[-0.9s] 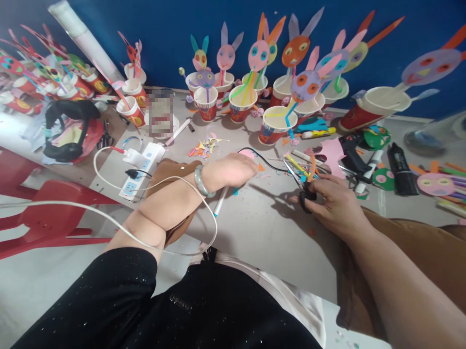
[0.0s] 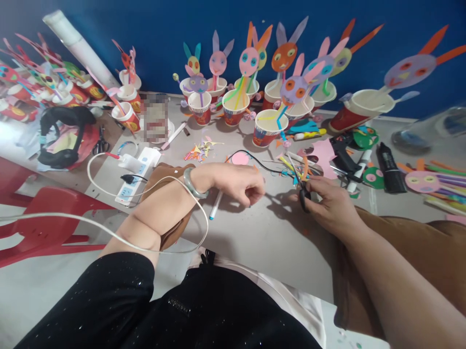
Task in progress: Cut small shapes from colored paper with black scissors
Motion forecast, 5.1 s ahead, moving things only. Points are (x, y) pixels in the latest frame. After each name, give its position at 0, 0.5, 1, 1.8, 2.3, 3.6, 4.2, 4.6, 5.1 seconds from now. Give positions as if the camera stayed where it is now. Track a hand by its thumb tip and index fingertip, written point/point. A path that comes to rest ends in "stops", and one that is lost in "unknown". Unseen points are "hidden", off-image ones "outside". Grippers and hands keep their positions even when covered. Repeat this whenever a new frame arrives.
black scissors: (301, 187) (316, 185) (323, 183) (334, 174) (314, 190) (309, 188) stops
small blue paper piece: hidden (298, 187) (302, 188) (307, 180) (308, 165) (308, 166) (306, 167) (304, 166) (303, 164)
left hand: (246, 202)/(248, 207) (303, 200)/(291, 186) (302, 182)/(303, 178) (317, 182)/(302, 183) (315, 163)/(301, 169) (316, 164)/(301, 170) (318, 165)/(300, 169) (312, 164)/(299, 167) (314, 168)/(300, 169)
right hand: (287, 193)/(309, 200) (293, 197)/(304, 199) (297, 193)/(311, 197) (304, 193)/(309, 197) (306, 214)/(295, 202) (301, 211)/(301, 210) stops

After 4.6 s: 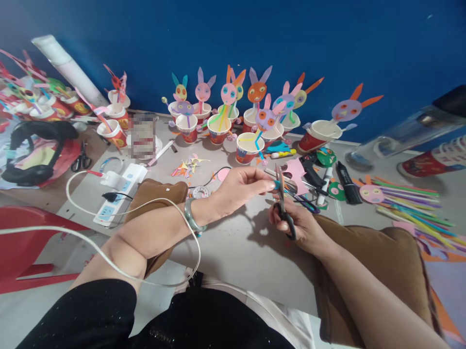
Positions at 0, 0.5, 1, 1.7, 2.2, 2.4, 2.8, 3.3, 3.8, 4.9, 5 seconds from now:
left hand: (283, 183)/(274, 185) (284, 186)/(275, 186) (283, 185)/(272, 185) (280, 183)/(271, 183) (285, 187)/(273, 185) (284, 187)/(273, 185) (282, 185)/(271, 185) (279, 181)/(270, 183) (283, 185)/(272, 185) (276, 170)/(266, 184) (281, 179)/(269, 184)

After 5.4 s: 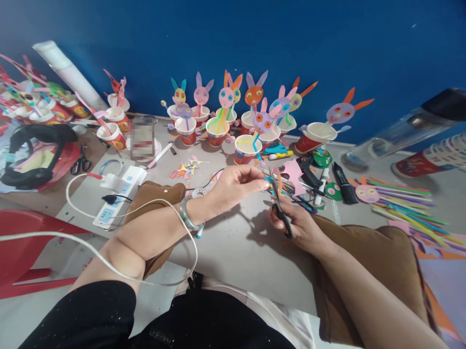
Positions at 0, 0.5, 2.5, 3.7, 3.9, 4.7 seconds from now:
black scissors: (277, 201) (277, 200) (285, 195) stops
small blue paper piece: (269, 180) (268, 179) hidden (211, 208) stops
left hand: (276, 185)/(266, 182) (274, 182)/(264, 182) (216, 196)/(220, 195) (209, 199)/(214, 198) (209, 199)/(215, 192) (210, 195)/(210, 192)
right hand: (273, 222)/(278, 225) (273, 223)/(277, 226) (274, 212)/(281, 216) (271, 206)/(278, 210) stops

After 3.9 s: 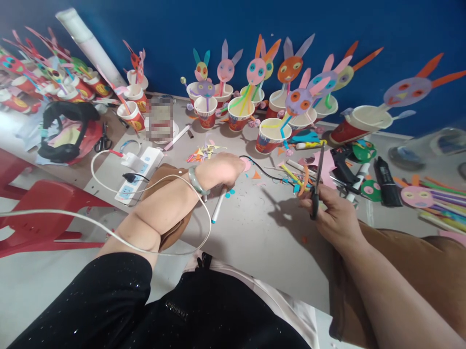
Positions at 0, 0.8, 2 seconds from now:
left hand: (226, 186)/(232, 179) (227, 182)/(226, 179) (239, 182)/(235, 177)

